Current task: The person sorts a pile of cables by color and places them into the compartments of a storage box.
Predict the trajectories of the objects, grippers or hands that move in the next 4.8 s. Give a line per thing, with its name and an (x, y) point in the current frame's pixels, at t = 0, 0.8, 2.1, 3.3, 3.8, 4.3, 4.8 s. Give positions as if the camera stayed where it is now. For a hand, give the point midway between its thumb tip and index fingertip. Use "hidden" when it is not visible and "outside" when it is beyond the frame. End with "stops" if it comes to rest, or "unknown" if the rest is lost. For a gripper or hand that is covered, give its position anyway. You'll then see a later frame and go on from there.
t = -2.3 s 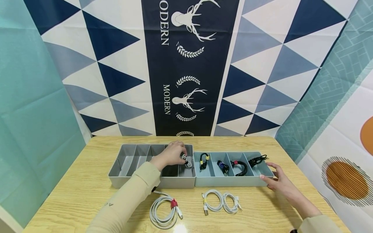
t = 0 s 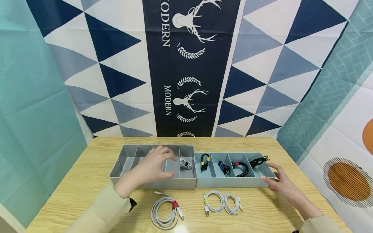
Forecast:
coiled white cable with red tie: (166, 212) (166, 212) (166, 212) (167, 213) (168, 214) (167, 210) (167, 202)
left hand: (182, 168) (177, 183) (171, 210) (170, 213) (170, 213) (170, 210) (168, 201)

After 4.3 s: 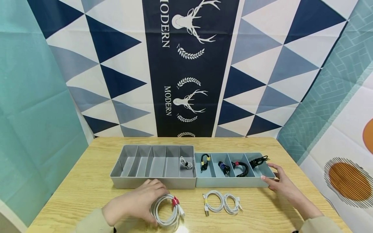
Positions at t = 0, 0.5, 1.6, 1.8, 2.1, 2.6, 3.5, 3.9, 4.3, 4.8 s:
coiled white cable with red tie: (167, 210) (166, 202) (166, 181) (165, 176) (165, 168) (163, 161) (166, 156) (167, 157) (170, 158) (171, 158)
left hand: (169, 209) (168, 201) (169, 181) (169, 176) (167, 169) (166, 162) (168, 157) (170, 158) (173, 158) (175, 158)

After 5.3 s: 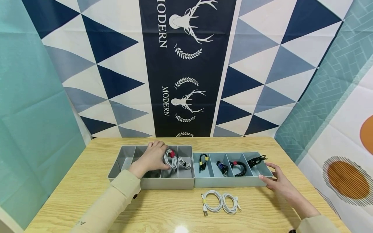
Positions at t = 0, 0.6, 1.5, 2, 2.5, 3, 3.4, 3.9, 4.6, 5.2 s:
left hand: (176, 158) (177, 159) (174, 157) (174, 158) (180, 163) (188, 177) (196, 186) (204, 194) (212, 205) (213, 208)

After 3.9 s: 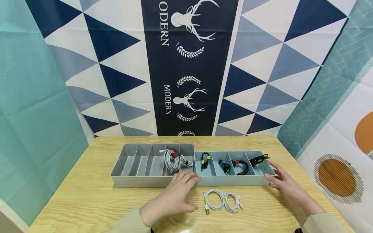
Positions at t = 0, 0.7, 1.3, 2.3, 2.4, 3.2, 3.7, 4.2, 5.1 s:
coiled white cable with yellow tie: (214, 200) (214, 200) (214, 200) (208, 205) (207, 205) (203, 201) (197, 200) (194, 199) (194, 198)
left hand: (206, 192) (214, 203) (215, 206) (207, 208) (206, 208) (205, 204) (201, 199) (199, 196) (197, 195)

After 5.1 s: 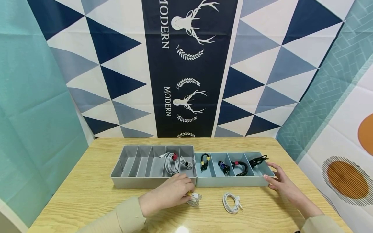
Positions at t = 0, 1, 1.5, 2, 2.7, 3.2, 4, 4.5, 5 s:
coiled white cable with yellow tie: (194, 199) (189, 192) (187, 186) (182, 177) (170, 158) (159, 148) (154, 150) (154, 153) (154, 157)
left hand: (197, 196) (192, 189) (189, 182) (185, 173) (171, 154) (161, 146) (159, 148) (159, 150) (160, 153)

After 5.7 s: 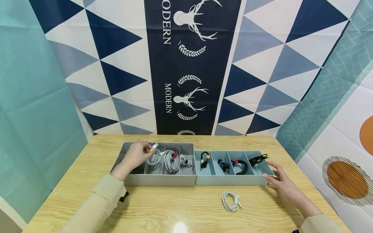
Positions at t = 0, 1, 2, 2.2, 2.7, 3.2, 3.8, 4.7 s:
left hand: (159, 152) (163, 157) (162, 156) (162, 156) (163, 154) (167, 153) (173, 152) (189, 160)

